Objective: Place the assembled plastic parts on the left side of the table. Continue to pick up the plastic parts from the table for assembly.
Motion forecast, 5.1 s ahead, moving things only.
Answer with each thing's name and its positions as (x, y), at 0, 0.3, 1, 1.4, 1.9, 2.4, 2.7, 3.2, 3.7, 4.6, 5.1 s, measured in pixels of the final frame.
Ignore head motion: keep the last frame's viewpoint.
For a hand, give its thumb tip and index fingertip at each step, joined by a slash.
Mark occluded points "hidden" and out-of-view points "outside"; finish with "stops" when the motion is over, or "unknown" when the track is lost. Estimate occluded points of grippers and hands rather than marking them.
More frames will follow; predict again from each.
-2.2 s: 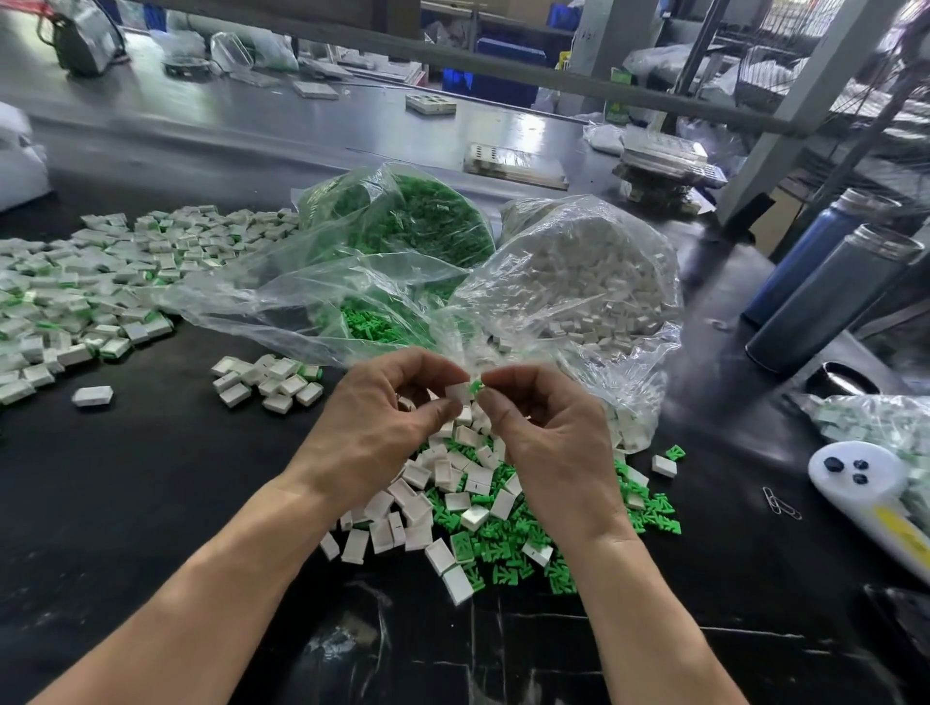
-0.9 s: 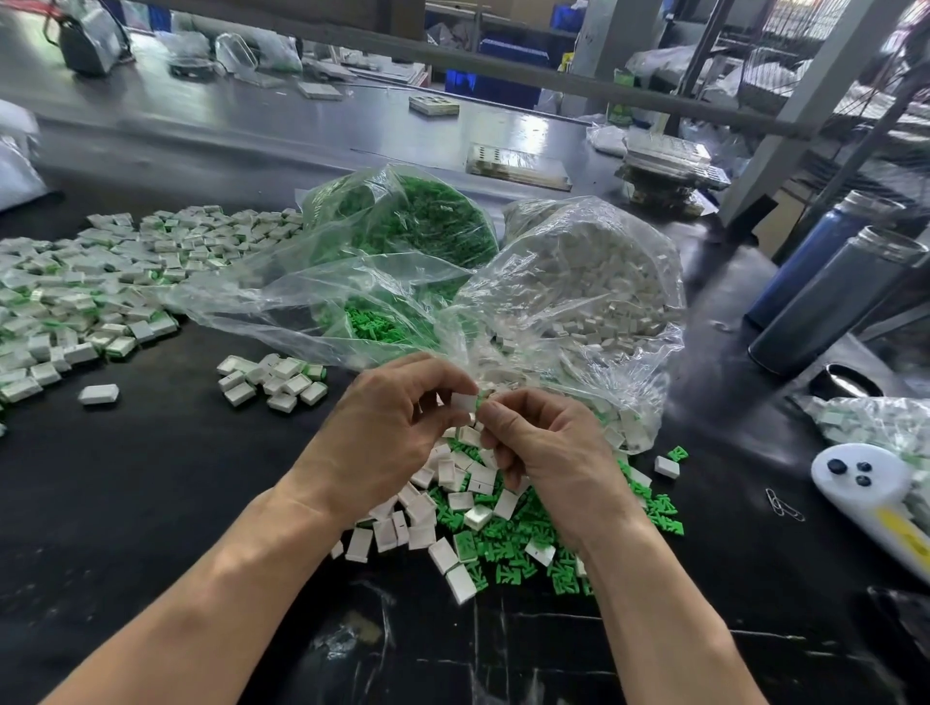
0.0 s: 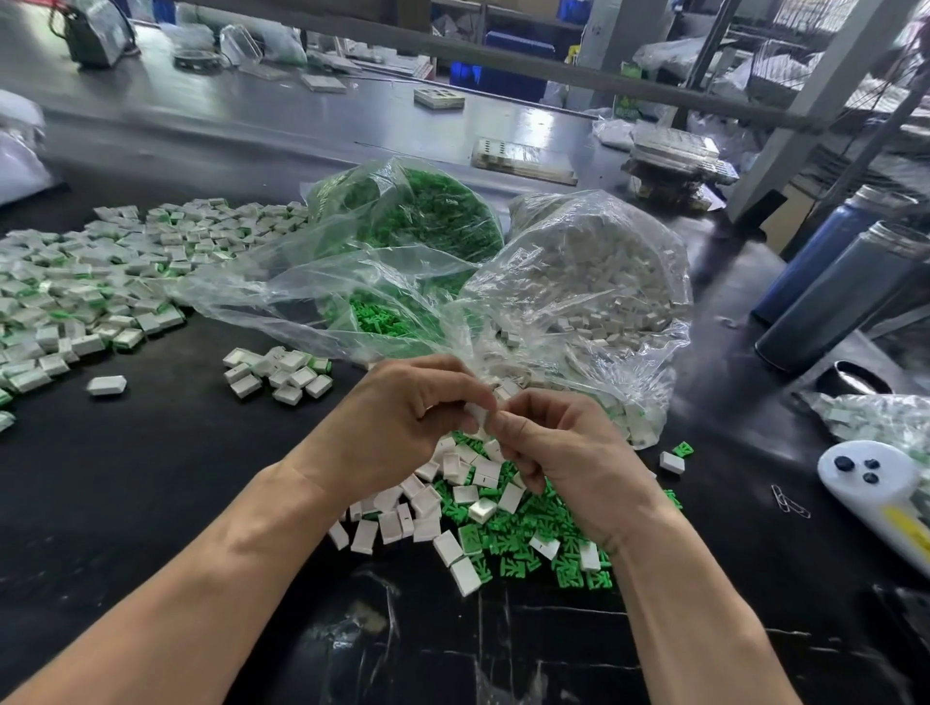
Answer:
white plastic housing: (477, 411) (477, 401) (508, 399) (518, 409) (519, 404) (520, 403) (517, 402) (478, 382) (474, 385) hidden hidden
green plastic clip: hidden hidden (529, 401) (537, 409) (538, 404) hidden hidden hidden (490, 382) hidden hidden
left hand: (470, 416)/(493, 406) (471, 408)/(495, 392) (513, 411)/(520, 392) (525, 426)/(531, 400) (525, 421)/(527, 394) (529, 422)/(528, 397) (525, 418)/(525, 395) (495, 392)/(491, 370) (484, 394)/(487, 374) (286, 347)/(281, 334) (397, 382)/(390, 381)
right hand: (483, 418)/(489, 435) (486, 408)/(491, 426) (537, 352)/(480, 403) (541, 371)/(492, 388) (540, 369)/(492, 388) (534, 363)/(476, 370) (533, 361)/(480, 374) (497, 370)/(488, 393) (507, 373)/(492, 407) (543, 369)/(515, 396) (549, 367)/(524, 395)

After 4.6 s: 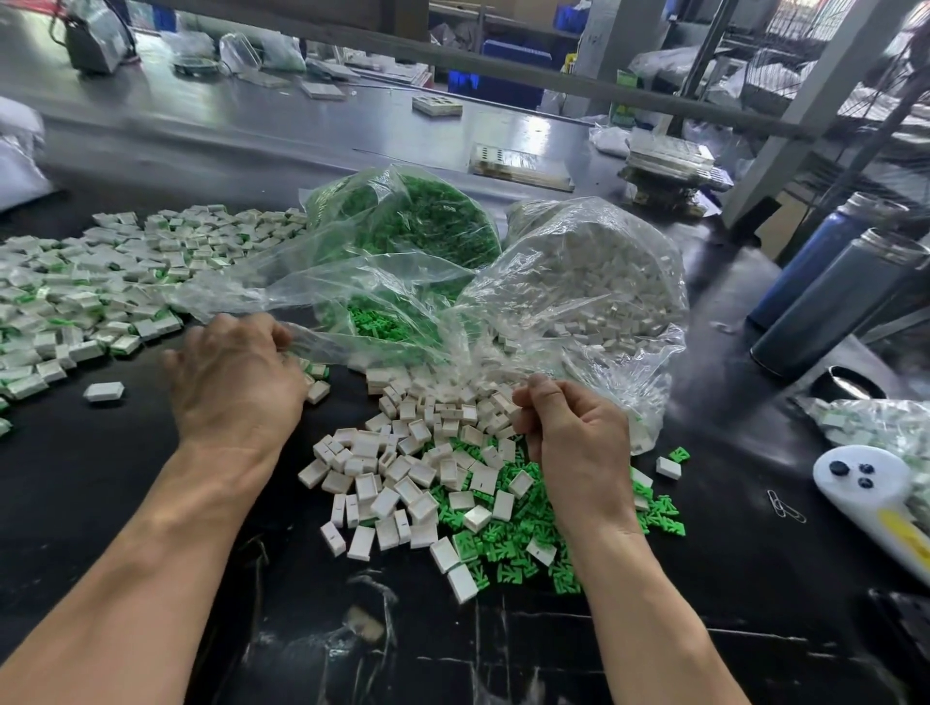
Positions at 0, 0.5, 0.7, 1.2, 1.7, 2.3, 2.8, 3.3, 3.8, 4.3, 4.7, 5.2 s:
white plastic housing: hidden hidden hidden hidden hidden (414, 382) (451, 391) (474, 386) (483, 388) (475, 387) stops
green plastic clip: hidden hidden hidden hidden hidden hidden hidden (527, 380) (495, 391) (485, 384) hidden hidden
left hand: (284, 354)/(278, 341) (394, 388)/(388, 387) (406, 407)/(391, 403) (399, 394)/(388, 395) (422, 408)/(394, 406) (431, 395)/(414, 374) (465, 408)/(452, 385) (477, 404)/(484, 378) (479, 399)/(492, 383) (472, 400)/(487, 379) (476, 402)/(475, 386) (472, 398)/(473, 388)
right hand: (540, 375)/(512, 402) (545, 373)/(521, 401) (540, 377)/(535, 394) (544, 405)/(553, 420) (549, 421)/(550, 419) (546, 418)/(543, 415) (529, 411)/(540, 419) (522, 387)/(527, 384) (487, 400)/(489, 395) (491, 397)/(488, 381) (483, 408)/(480, 392) (481, 407)/(482, 402)

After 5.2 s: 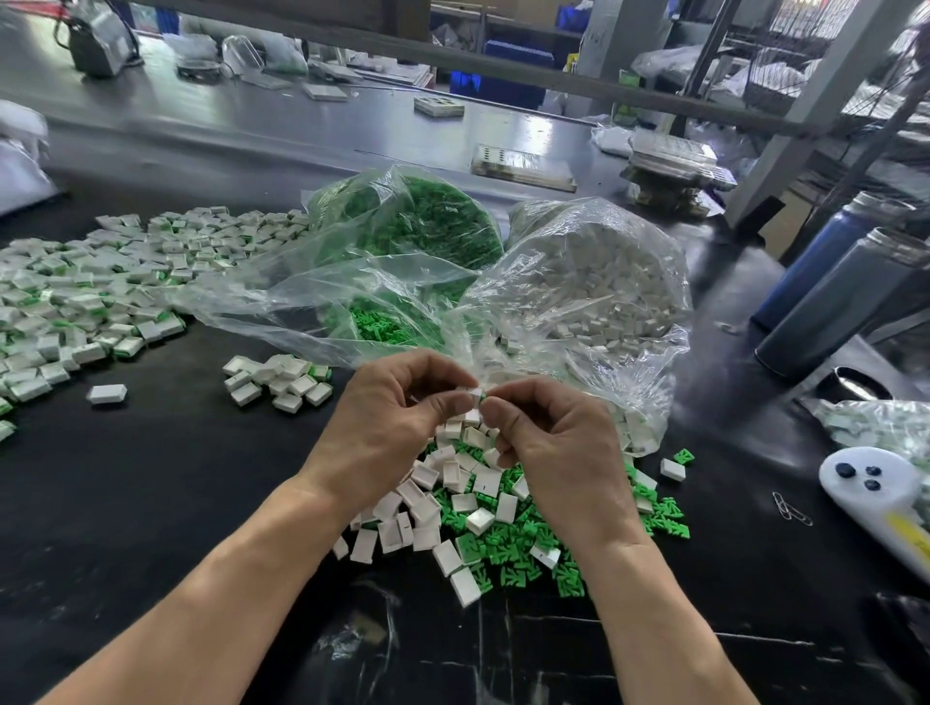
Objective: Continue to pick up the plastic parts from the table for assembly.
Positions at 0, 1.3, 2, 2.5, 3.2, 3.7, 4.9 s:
left hand: (475, 400)/(476, 389) (472, 397)/(483, 380) (478, 395)/(478, 381) (481, 398)/(475, 385) (468, 406)/(474, 394) (457, 415)/(480, 406) (469, 403)/(481, 391)
right hand: (483, 409)/(485, 403) (495, 396)/(489, 402) (506, 386)/(508, 365) (495, 394)/(499, 380) (488, 400)/(486, 400) (478, 411)/(476, 416) (491, 402)/(481, 399)

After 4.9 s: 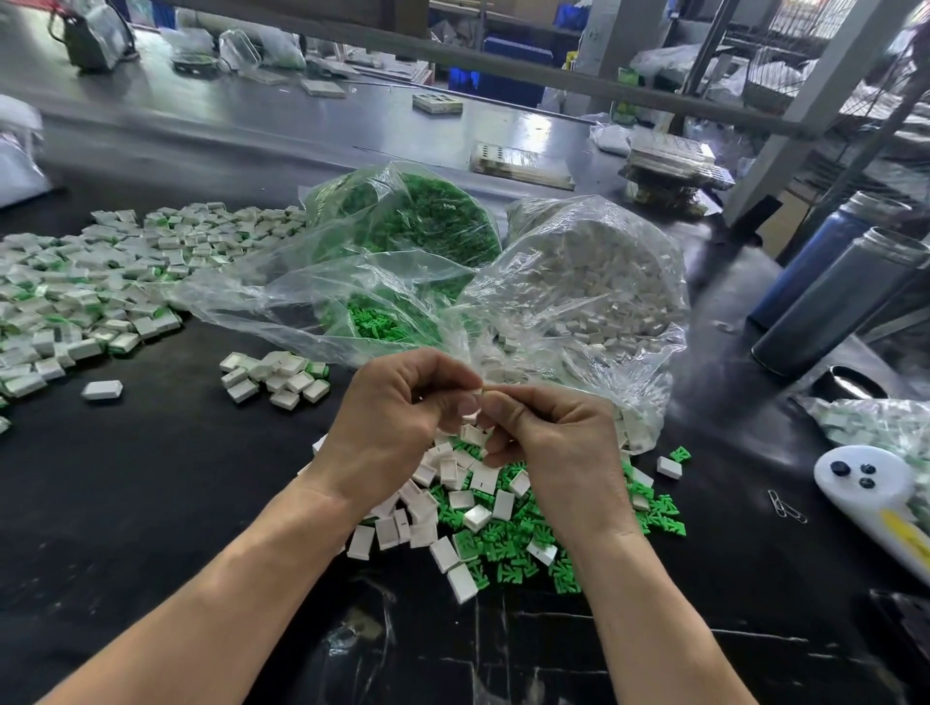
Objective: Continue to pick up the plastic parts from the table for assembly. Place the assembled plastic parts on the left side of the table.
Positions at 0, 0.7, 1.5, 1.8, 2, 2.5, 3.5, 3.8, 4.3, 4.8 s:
white plastic housing: (477, 392) (510, 408) (508, 403) (509, 401) (508, 401) (509, 400) (476, 378) (472, 384) hidden hidden
green plastic clip: hidden (524, 408) (522, 398) (522, 398) (521, 398) (508, 391) (483, 377) (477, 386) hidden hidden
left hand: (467, 401)/(479, 388) (519, 419)/(519, 404) (520, 416)/(517, 403) (519, 413)/(518, 403) (519, 412)/(517, 403) (518, 411)/(516, 402) (480, 389)/(481, 374) (471, 392)/(472, 380) (334, 359)/(330, 361) (326, 352)/(315, 352)
right hand: (489, 399)/(479, 397) (527, 365)/(473, 407) (526, 374)/(470, 361) (532, 374)/(475, 359) (529, 374)/(473, 359) (530, 370)/(468, 359) (491, 375)/(490, 383) (490, 380)/(486, 391) (536, 379)/(536, 412) (552, 405)/(560, 429)

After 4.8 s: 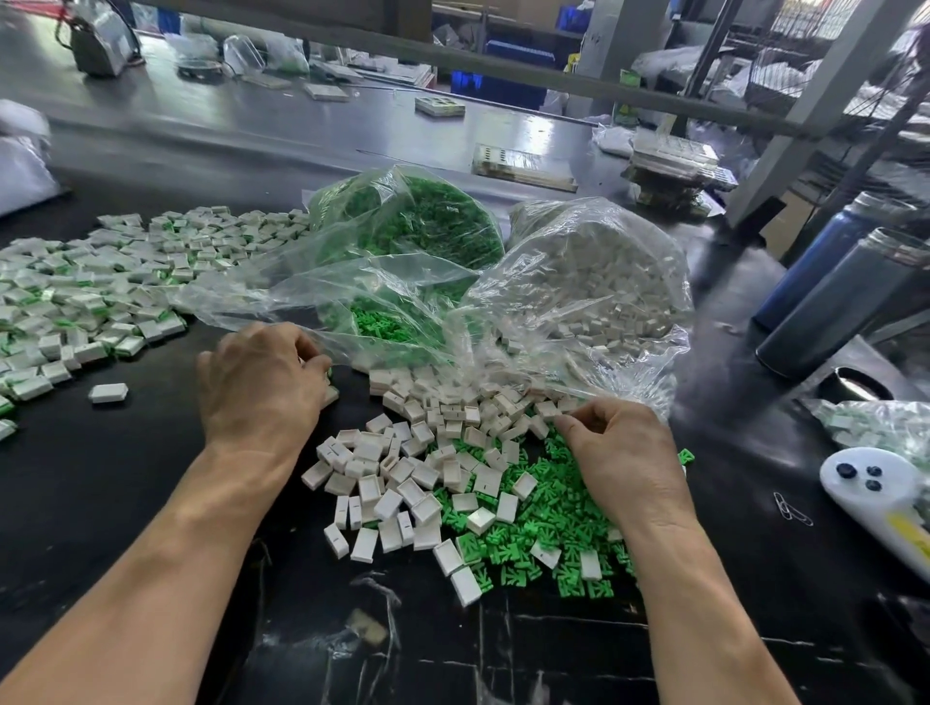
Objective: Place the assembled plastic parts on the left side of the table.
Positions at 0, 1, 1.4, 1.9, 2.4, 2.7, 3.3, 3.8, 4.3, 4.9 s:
green plastic clip: hidden hidden hidden hidden (501, 388) (500, 385) (484, 392) (485, 400) hidden hidden
left hand: (329, 355)/(319, 355) (467, 431)/(465, 416) (468, 404)/(465, 393) (479, 417)/(481, 376) (486, 425)/(491, 385) (474, 405)/(478, 369) (481, 405)/(479, 377) (481, 405)/(482, 407) (471, 413)/(475, 412) (475, 404)/(477, 405)
right hand: (555, 407)/(563, 431) (541, 437)/(558, 444) (529, 399)/(534, 403) (511, 393)/(505, 382) (507, 393)/(500, 383) (511, 391)/(500, 389) (494, 400)/(491, 401) (489, 405)/(488, 407) (481, 413)/(485, 418) (496, 402)/(489, 403)

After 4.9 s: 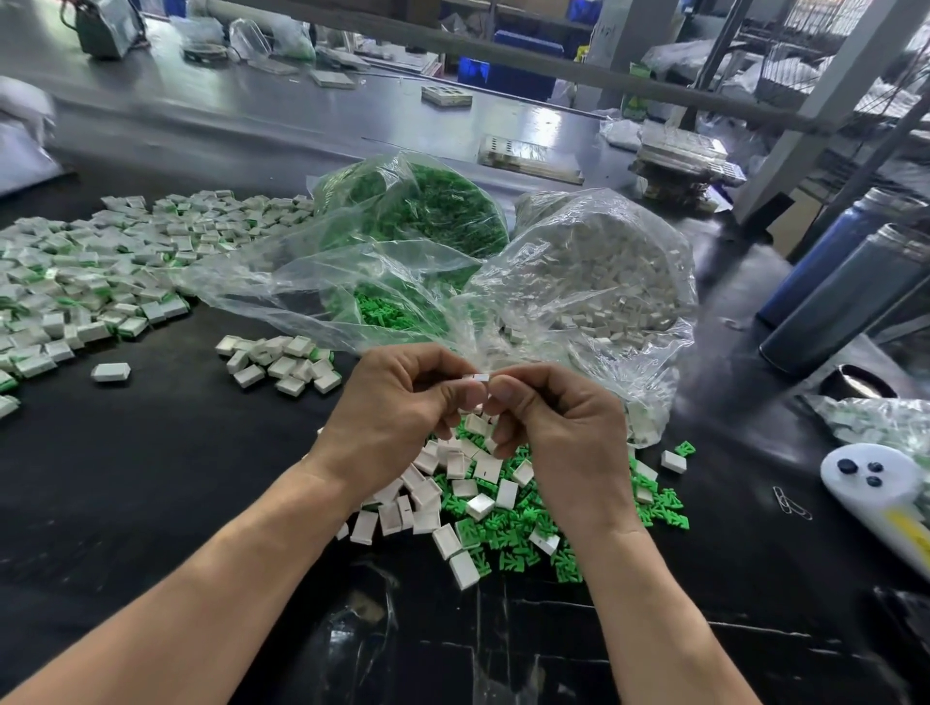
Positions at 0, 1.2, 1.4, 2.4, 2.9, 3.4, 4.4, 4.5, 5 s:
white plastic housing: (477, 378) (498, 386) (508, 396) (514, 393) (513, 391) (484, 371) hidden hidden hidden
green plastic clip: hidden (514, 387) (524, 396) hidden hidden (493, 372) hidden hidden hidden
left hand: (477, 390)/(479, 391) (508, 395)/(504, 385) (520, 405)/(517, 394) (524, 404)/(520, 396) (520, 403)/(515, 391) (493, 383)/(488, 370) (460, 381)/(456, 355) (436, 375)/(431, 354) (327, 344)/(322, 333)
right hand: (498, 388)/(492, 389) (542, 347)/(482, 413) (529, 356)/(475, 397) (536, 360)/(475, 391) (541, 348)/(474, 385) (502, 373)/(494, 373) (530, 363)/(526, 391) (545, 353)/(528, 402) (548, 366)/(538, 421)

